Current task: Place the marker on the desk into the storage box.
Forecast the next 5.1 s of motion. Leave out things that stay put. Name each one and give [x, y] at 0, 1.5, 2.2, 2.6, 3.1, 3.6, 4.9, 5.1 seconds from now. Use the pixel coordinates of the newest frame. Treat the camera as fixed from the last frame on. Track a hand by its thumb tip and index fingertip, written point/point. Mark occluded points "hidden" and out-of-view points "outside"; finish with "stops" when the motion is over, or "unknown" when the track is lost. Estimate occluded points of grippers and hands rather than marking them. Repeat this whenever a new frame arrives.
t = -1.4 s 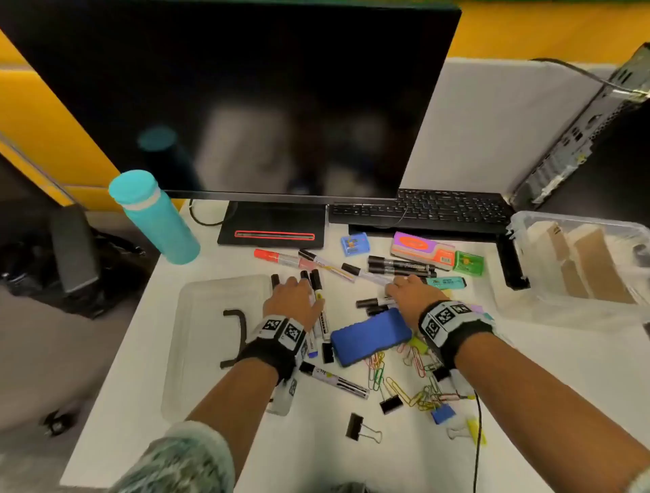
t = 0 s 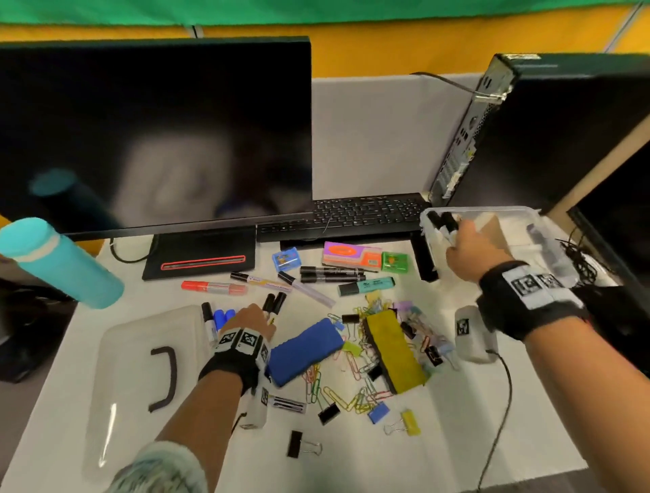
pair of black-capped whiteboard markers: [271, 308] hidden [442, 269] [442, 269] [442, 269] [442, 269] [442, 269] hidden
teal highlighter: [367, 287] [367, 287] [367, 287] [367, 287] [350, 276] [337, 283] [458, 267] hidden
slim pale marker with black cap: [306, 290] [306, 290] [306, 290] [306, 290] [313, 296] [298, 284] [412, 280] [465, 248]
left hand: [271, 320]/[257, 318] [473, 245]/[467, 243] [376, 281]/[376, 287] [317, 287]/[304, 290] [308, 282]/[291, 290] [305, 294]/[293, 300] [419, 285]/[425, 261] [472, 249]/[476, 245]
right hand: [453, 245]/[459, 230] [535, 267]/[543, 248] [504, 269]/[505, 241] [377, 289]/[364, 271] [356, 282]/[351, 266] [353, 285]/[345, 271] [528, 269]/[539, 247] [530, 271]/[539, 251]

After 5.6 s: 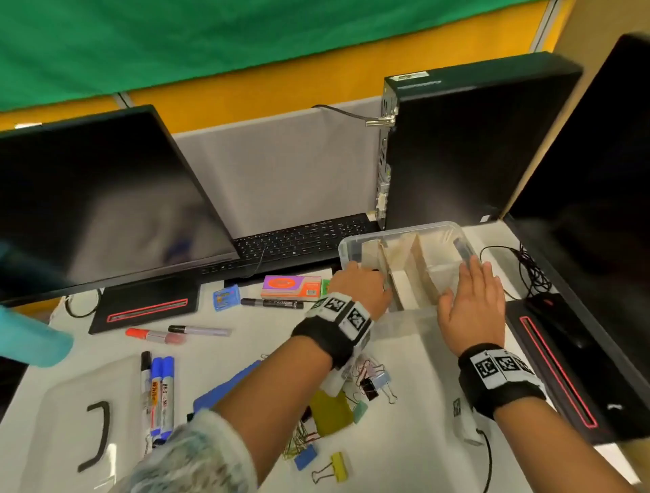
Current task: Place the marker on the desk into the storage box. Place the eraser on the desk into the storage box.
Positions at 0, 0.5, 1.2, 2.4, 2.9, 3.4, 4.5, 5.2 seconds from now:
black marker: [272, 303] [272, 303] [264, 305] [280, 273] [362, 278] [360, 277] hidden hidden
slim pale marker with black cap: [200, 330] [200, 330] [200, 330] [271, 264] hidden hidden hidden hidden
red marker: [154, 336] [154, 336] [164, 339] [174, 334] [242, 341] [260, 355] [372, 288] [372, 288]
blue whiteboard eraser: [225, 390] [225, 390] [225, 390] [225, 390] [225, 390] [225, 390] hidden [248, 386]
yellow whiteboard eraser: [330, 409] [330, 409] [330, 409] [330, 409] [330, 409] [330, 409] [330, 409] [315, 382]
left hand: [387, 283]/[381, 280] [224, 364]/[221, 344] [152, 329]/[134, 332] [176, 328]/[162, 310] [245, 344]/[238, 317] [263, 358]/[260, 327] [372, 259]/[372, 261] [252, 398]/[244, 368]
right hand: [448, 290]/[464, 268] [319, 304]/[312, 283] [271, 307]/[269, 293] [284, 288]/[288, 290] [372, 285]/[378, 291] [370, 276]/[376, 260] [445, 288]/[463, 266] [303, 399]/[328, 345]

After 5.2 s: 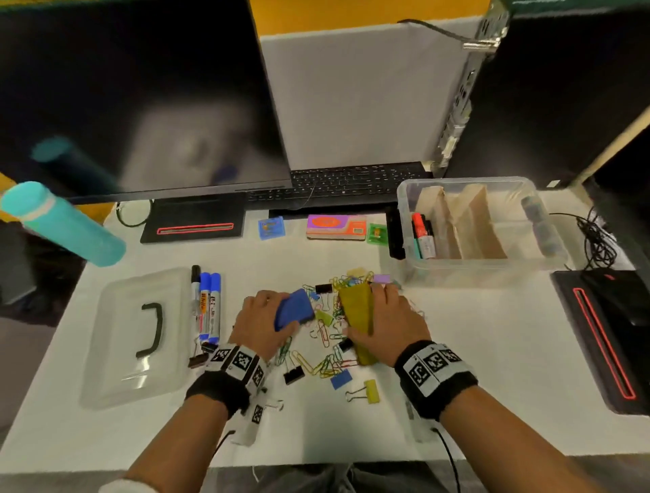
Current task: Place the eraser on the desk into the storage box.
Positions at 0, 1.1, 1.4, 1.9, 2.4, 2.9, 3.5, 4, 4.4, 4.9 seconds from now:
black and blue whiteboard marker pair: [200, 304] [200, 304] [200, 304] [200, 304] [197, 288] [212, 287] [230, 263] [266, 265] [319, 251] [375, 242]
blue whiteboard marker: [214, 307] [214, 307] [214, 307] [214, 307] [214, 307] [226, 284] [386, 187] [415, 220] [416, 232] hidden
black-capped whiteboard marker: [262, 366] [262, 366] [262, 366] [243, 354] [269, 303] [240, 283] [408, 191] [423, 216] [434, 234] [434, 234]
blue whiteboard eraser: [292, 309] [253, 287] [282, 279] stops
yellow whiteboard eraser: [356, 315] [302, 274] [322, 270] [333, 280] stops
left hand: [294, 321]/[287, 293] [261, 273]/[239, 268] [261, 279]/[251, 270] [184, 316]/[180, 311] [214, 297]/[192, 285] [223, 304]/[204, 294] [236, 269]/[227, 276] [265, 275]/[266, 278] [324, 257]/[325, 252] [433, 215]/[435, 217]
right hand: [347, 327]/[373, 284] [305, 295]/[317, 268] [322, 289]/[337, 269] [232, 355]/[243, 345] [248, 313]/[253, 311] [229, 296]/[242, 290] [389, 211]/[392, 202] [423, 223]/[430, 204] [458, 222]/[448, 216] [504, 250]/[520, 238]

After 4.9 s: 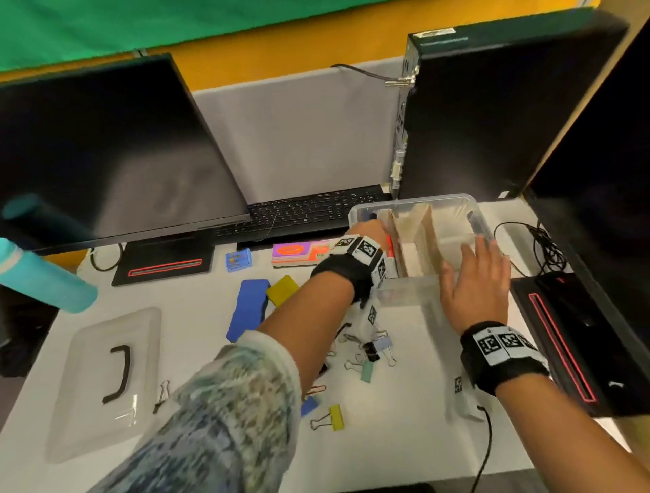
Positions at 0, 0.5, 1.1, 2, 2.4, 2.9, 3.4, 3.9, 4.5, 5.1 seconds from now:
black and blue whiteboard marker pair: [327, 267] [376, 255] stops
blue whiteboard eraser: [248, 309] [248, 309] [256, 298] [241, 297] [242, 302] [242, 298] [234, 294] [249, 308] [242, 316] [210, 314]
yellow whiteboard eraser: [283, 292] [283, 292] [283, 299] [249, 321] [270, 346] [269, 339] [268, 338] [281, 291] [253, 317] [229, 311]
left hand: [380, 236]/[385, 238] [316, 274]/[313, 254] [265, 318]/[239, 284] [239, 304]/[252, 272] [239, 308]/[251, 282] [240, 307]/[252, 287] [229, 300]/[241, 280] [249, 308]/[241, 290] [255, 293]/[264, 288] [220, 293]/[229, 287]
right hand: [447, 264]/[466, 251] [440, 274]/[449, 247] [283, 317]/[303, 288] [249, 342]/[239, 294] [273, 365]/[260, 319] [271, 360]/[262, 317] [270, 358]/[264, 318] [274, 309]/[291, 277] [248, 312]/[248, 272] [273, 340]/[286, 330]

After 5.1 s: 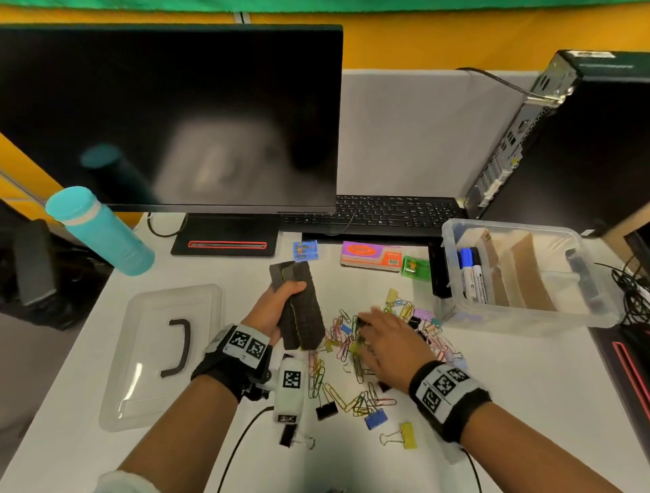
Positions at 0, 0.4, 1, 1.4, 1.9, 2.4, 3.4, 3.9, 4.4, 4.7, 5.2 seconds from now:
blue whiteboard eraser: [286, 305] [245, 326] [243, 316] [321, 319] [420, 306] [488, 292] [536, 253] [519, 254] [512, 248] [509, 259] [511, 276]
yellow whiteboard eraser: [307, 305] [266, 324] [264, 313] [341, 316] [439, 306] [503, 287] [555, 240] [537, 244] [526, 238] [523, 253] [519, 274]
eraser with purple and orange sleeve: [371, 256] [363, 254] [358, 264] [366, 311] [464, 310] [525, 275] [583, 241] [558, 247] [547, 243] [538, 255] [533, 272]
left hand: [304, 285]/[308, 280] [263, 295]/[269, 295] [261, 286]/[266, 287] [342, 292]/[344, 279] [458, 280]/[436, 263] [507, 244]/[460, 223] [573, 189]/[550, 214] [502, 258]/[501, 231] [506, 268]/[500, 230] [507, 269]/[509, 232] [486, 289]/[500, 272]
right hand: [353, 344]/[358, 335] [369, 274]/[372, 246] [363, 264]/[351, 259] [381, 305]/[358, 291] [468, 286]/[444, 268] [492, 334]/[538, 266] [536, 276]/[573, 231] [527, 267]/[558, 236] [514, 264]/[537, 232] [512, 285]/[520, 270] [499, 299]/[518, 313]

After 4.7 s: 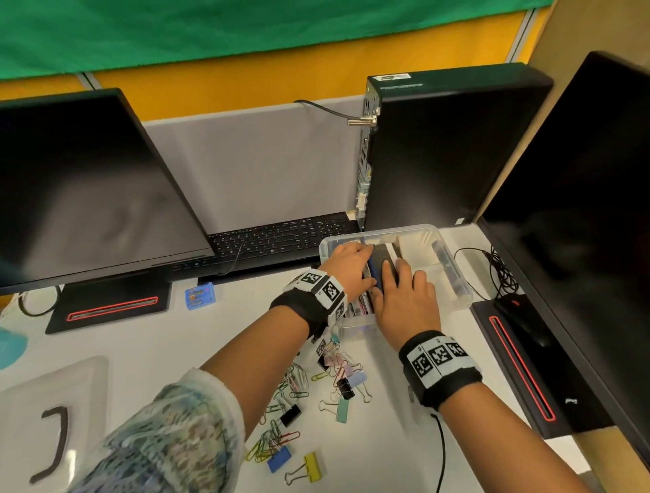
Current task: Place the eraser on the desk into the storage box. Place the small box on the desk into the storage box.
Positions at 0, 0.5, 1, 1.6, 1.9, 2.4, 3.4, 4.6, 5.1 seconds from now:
blue whiteboard eraser: [375, 266] [380, 281] [380, 278] hidden hidden hidden hidden hidden hidden
yellow whiteboard eraser: [385, 258] [386, 278] [385, 275] hidden hidden hidden hidden hidden hidden
eraser with purple and orange sleeve: [394, 258] [394, 274] [392, 275] [375, 283] [375, 283] [375, 283] [375, 283] hidden hidden
small blue box: [199, 296] [199, 296] [199, 296] [199, 296] [199, 296] [204, 293] [209, 340] [394, 279] [397, 296]
small green box: [307, 288] [307, 288] [307, 288] [307, 288] [307, 288] [304, 283] [375, 253] hidden hidden
left hand: [374, 276]/[372, 241] [365, 297]/[378, 277] [363, 290]/[366, 283] [258, 314]/[275, 287] [193, 334]/[190, 301] [203, 318]/[209, 286] [203, 348]/[201, 324] [385, 290]/[398, 267] [383, 294]/[403, 284]
right hand: [377, 291]/[388, 273] [362, 308]/[392, 315] [355, 298]/[376, 314] [354, 299]/[357, 286] [270, 345]/[269, 325] [305, 295]/[318, 272] [372, 259]/[390, 239] [441, 290]/[466, 269] [440, 290]/[461, 269]

